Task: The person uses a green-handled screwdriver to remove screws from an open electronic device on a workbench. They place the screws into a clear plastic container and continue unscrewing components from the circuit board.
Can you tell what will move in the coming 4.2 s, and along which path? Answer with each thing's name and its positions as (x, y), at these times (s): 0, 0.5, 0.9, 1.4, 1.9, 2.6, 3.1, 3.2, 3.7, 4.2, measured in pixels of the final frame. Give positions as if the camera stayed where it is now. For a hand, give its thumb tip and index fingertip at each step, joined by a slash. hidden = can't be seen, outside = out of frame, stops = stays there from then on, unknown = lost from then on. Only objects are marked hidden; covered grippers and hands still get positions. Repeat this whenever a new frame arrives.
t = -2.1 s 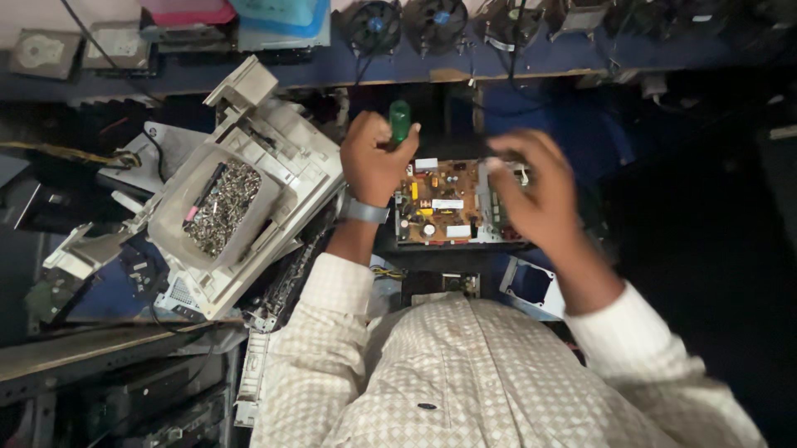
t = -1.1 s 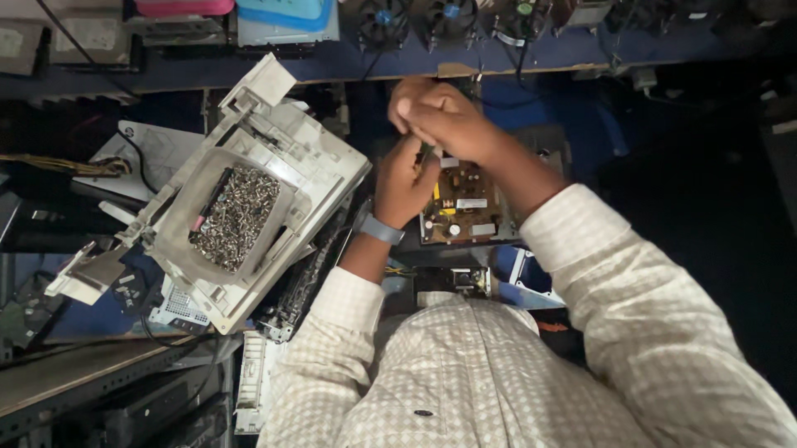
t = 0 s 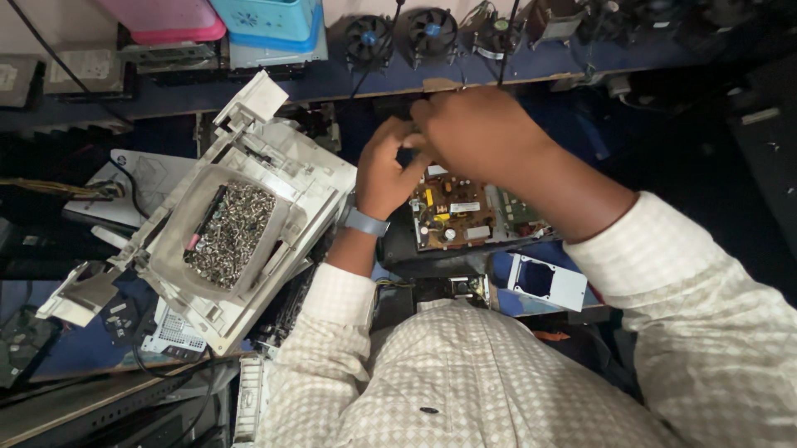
green-handled screwdriver: (408, 152) (410, 149) (409, 141) (407, 151) (411, 144) (384, 192) (405, 241) (391, 245) (341, 265) (344, 272)
left hand: (427, 154)/(416, 134) (423, 153)/(418, 143) (424, 158)/(418, 145) (421, 158)/(417, 140) (420, 162)/(413, 135) (406, 208)/(388, 175) (421, 254)/(403, 223) (406, 256)/(387, 227) (355, 270)/(331, 251) (360, 275)/(337, 257)
right hand: (422, 150)/(427, 125) (424, 160)/(403, 123) (414, 151)/(418, 127) (420, 167)/(397, 136) (432, 140)/(404, 110) (471, 218)/(460, 204) (527, 255)/(518, 248) (596, 226)/(591, 219) (762, 174)/(765, 159) (753, 154)/(762, 151)

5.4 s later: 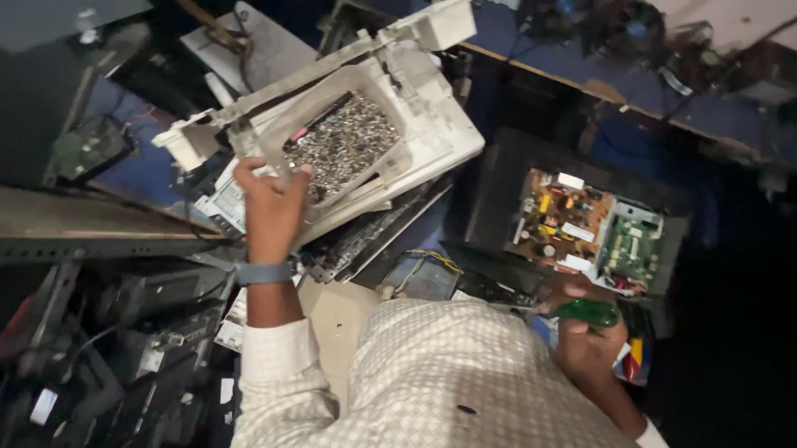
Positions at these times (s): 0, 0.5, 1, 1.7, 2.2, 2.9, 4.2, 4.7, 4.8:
green-handled screwdriver: (573, 311) (574, 306) (622, 327) (665, 345) (695, 393) (589, 354) (653, 334) (686, 321) (682, 321)
clear plastic container of screws: (333, 139) (347, 159) (523, 276) (559, 295) (566, 294) (566, 291) (551, 283) stops
left hand: (298, 171)/(260, 163) (298, 193)/(282, 179) (458, 273)/(450, 242) (505, 332)/(510, 256) (506, 340)/(504, 252) (510, 345)/(506, 259) (508, 334)/(499, 254) stops
right hand: (569, 325)/(569, 290) (554, 304)/(560, 292) (592, 347)/(596, 292) (646, 369)/(634, 299) (657, 337)/(663, 343) (561, 316)/(572, 300) (610, 309)/(613, 305) (702, 309)/(684, 311) (703, 310)/(685, 312)

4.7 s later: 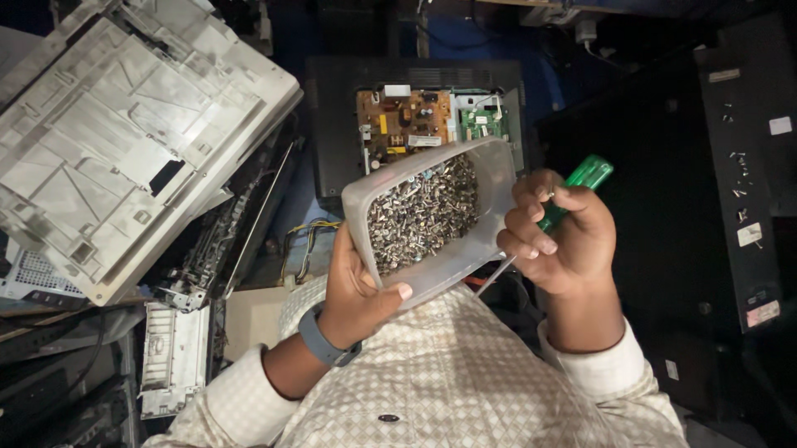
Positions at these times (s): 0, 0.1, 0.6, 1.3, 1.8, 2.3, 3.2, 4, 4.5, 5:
green-handled screwdriver: (555, 210) (553, 212) (549, 212) (570, 217) (544, 230) (523, 233) outside (723, 150) (731, 136) (739, 120)
clear plastic container of screws: (431, 220) (430, 220) (407, 211) (204, 153) (91, 137) stops
small silver screw: (549, 194) (549, 196) (548, 197) hidden hidden hidden hidden (423, 240) (434, 243) (445, 250)
left hand: (405, 288)/(372, 205) (405, 286)/(373, 204) (380, 279)/(346, 204) (191, 237)/(148, 173) (59, 191)/(62, 162) (129, 205)/(100, 188) (427, 268)/(432, 266) (412, 244)/(418, 239) (426, 245)/(439, 235) (437, 252)/(446, 247)
right hand: (566, 193)/(552, 201) (566, 194)/(552, 202) (562, 195)/(552, 202) (532, 212)/(532, 205) (501, 230)/(505, 220) (471, 239)/(474, 234) (775, 185)/(788, 186) (717, 171)/(737, 164) unknown

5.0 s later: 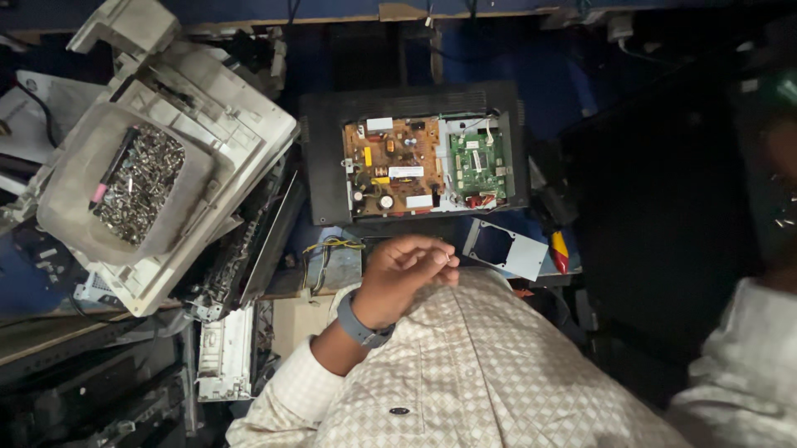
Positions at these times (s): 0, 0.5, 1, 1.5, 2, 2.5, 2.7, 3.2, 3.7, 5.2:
green-handled screwdriver: (782, 90) (530, 230) (516, 244) (510, 243) (503, 236) (501, 229) (503, 231) (500, 236) (498, 235) outside
small silver screw: (448, 254) (467, 263) (476, 260) (476, 268) (470, 258) (458, 249) (454, 250) (466, 256) (473, 252) hidden
small silver screw: hidden hidden (483, 264) (482, 273) (477, 263) (474, 250) (472, 250) (479, 253) (483, 249) hidden
left hand: (439, 256)/(449, 251) (457, 264)/(467, 258) (463, 262)/(471, 252) (462, 266)/(469, 257) (460, 260)/(475, 243) (443, 248)/(456, 240) (441, 247)/(453, 241) (457, 255)/(464, 252) (462, 253)/(474, 249) (371, 239)/(383, 246)
right hand: (754, 146)/(764, 136) (505, 238)/(494, 233) (498, 261)/(486, 259) (494, 274)/(487, 268) (490, 256)/(482, 264) (486, 249)/(478, 244) (486, 251)/(473, 244) (489, 252)/(482, 253) (494, 243)/(486, 254) (714, 134)/(716, 142)

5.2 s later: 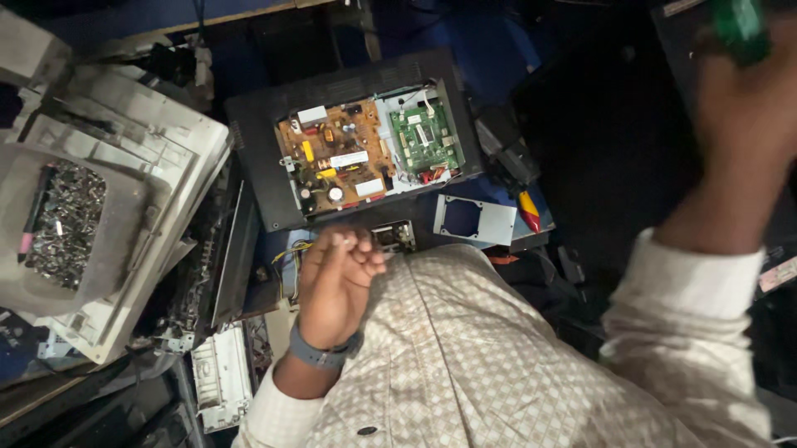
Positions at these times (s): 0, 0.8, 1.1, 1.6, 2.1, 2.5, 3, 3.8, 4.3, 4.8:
green-handled screwdriver: (741, 27) hidden hidden (545, 164) (457, 221) (491, 247) (476, 256) (461, 260) stops
clear plastic container of screws: (62, 228) (62, 228) (98, 212) (118, 224) (341, 253) (374, 273) (387, 299) (368, 298) stops
left hand: (338, 240)/(352, 246) (56, 263)/(32, 260) (93, 268)/(57, 286) (124, 309)/(99, 312) (276, 326)/(256, 312) (305, 319)/(291, 314) (349, 305)/(355, 277) (381, 274)/(380, 262) (381, 272)/(377, 260) (369, 278)/(379, 281)
right hand: (665, 73)/(668, 81) (569, 121)/(577, 131) (566, 145)/(576, 156) (514, 170)/(526, 178) (441, 271)/(419, 212) (468, 290)/(453, 238) (467, 301)/(454, 246) (452, 300)/(428, 261) (455, 304)/(425, 255) (453, 297)/(438, 239)

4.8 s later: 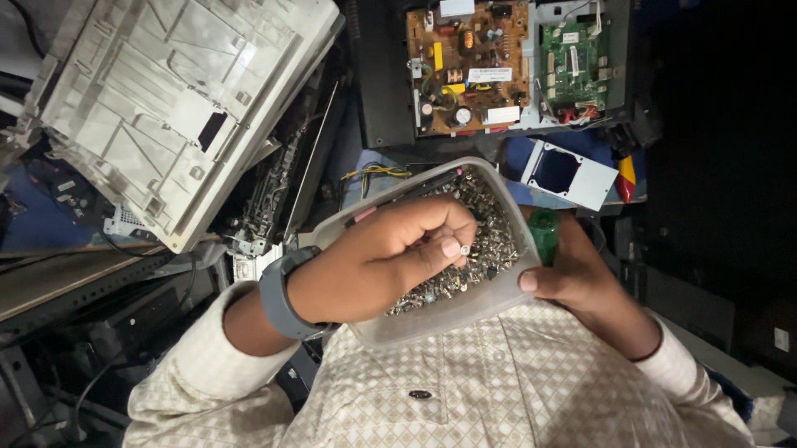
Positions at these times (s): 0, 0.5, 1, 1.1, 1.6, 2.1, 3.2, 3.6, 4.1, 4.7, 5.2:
green-handled screwdriver: (543, 235) (543, 235) (546, 238) (547, 238) (548, 240) (549, 238) (553, 233) (549, 232) (546, 232) (559, 219) (577, 214)
clear plastic container of screws: (426, 253) (426, 255) (429, 260) (431, 260) (434, 262) (434, 262) (440, 258) (437, 256) (437, 256) (445, 250) (466, 243)
left hand: (458, 249)/(465, 253) (439, 255)/(438, 238) (427, 258)/(413, 249) (425, 260)/(415, 249) (421, 266)/(411, 257) (422, 266)/(406, 257) (425, 268)/(434, 254) (437, 276)/(457, 261) (408, 283)/(438, 250) (309, 193)/(298, 180) (321, 190)/(320, 172)
right hand: (528, 279)/(516, 205) (524, 283)/(514, 206) (533, 287)/(517, 212) (530, 288)/(513, 215) (528, 289)/(519, 208) (532, 289)/(516, 216) (532, 288)/(507, 221) (533, 285)/(508, 215) (530, 287)/(507, 213) (538, 278)/(510, 219) (554, 272)/(530, 234)

